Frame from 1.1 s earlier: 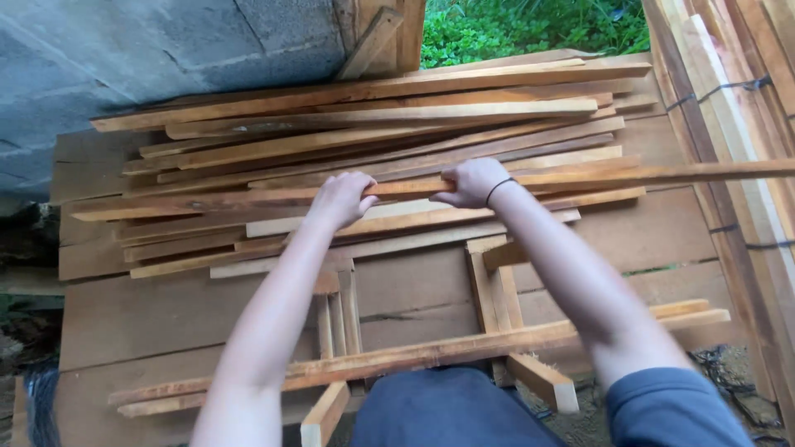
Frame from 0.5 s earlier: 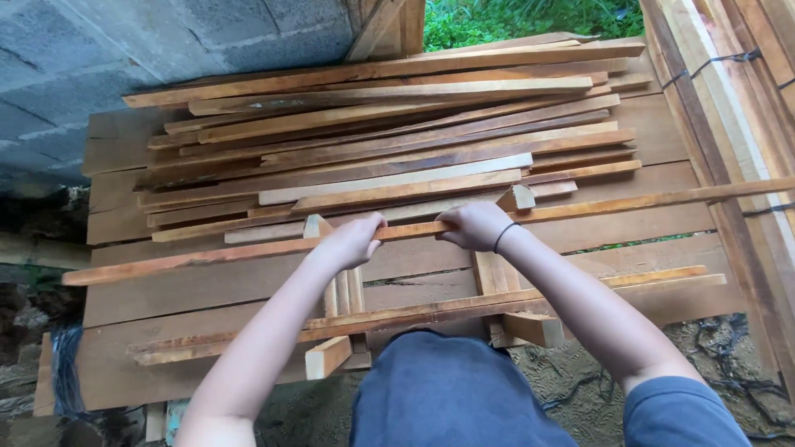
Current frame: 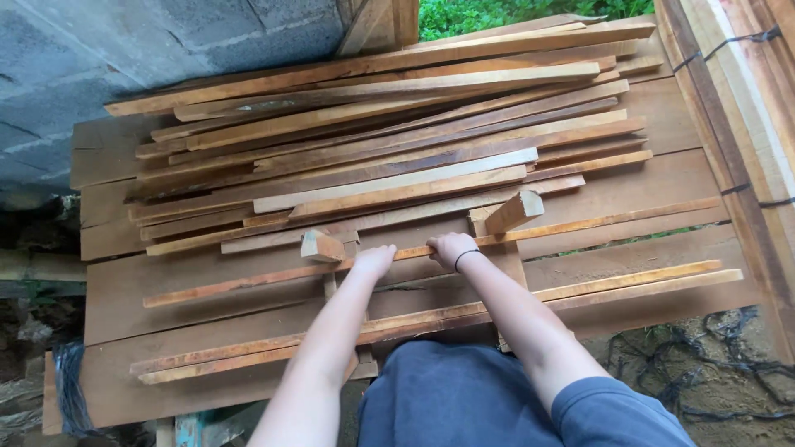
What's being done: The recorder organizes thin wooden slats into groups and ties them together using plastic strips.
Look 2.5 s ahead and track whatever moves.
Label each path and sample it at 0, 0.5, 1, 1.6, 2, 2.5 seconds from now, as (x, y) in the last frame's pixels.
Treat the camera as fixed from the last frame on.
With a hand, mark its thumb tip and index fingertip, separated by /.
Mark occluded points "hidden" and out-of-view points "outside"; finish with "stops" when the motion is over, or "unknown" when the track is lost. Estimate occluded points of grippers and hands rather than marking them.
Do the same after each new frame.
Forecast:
long orange-brown wooden slat: (426, 250) (423, 251) (416, 271) (416, 290) (422, 296) (428, 299)
left hand: (389, 251)/(387, 254) (403, 253)/(394, 250) (398, 284)/(387, 272) (399, 305)/(385, 287) (399, 307)/(387, 293) (403, 305)/(386, 295)
right hand: (431, 257)/(433, 248) (425, 251)/(428, 241) (426, 279)/(428, 261) (425, 299)/(434, 276) (434, 301)/(445, 286) (436, 307)/(449, 286)

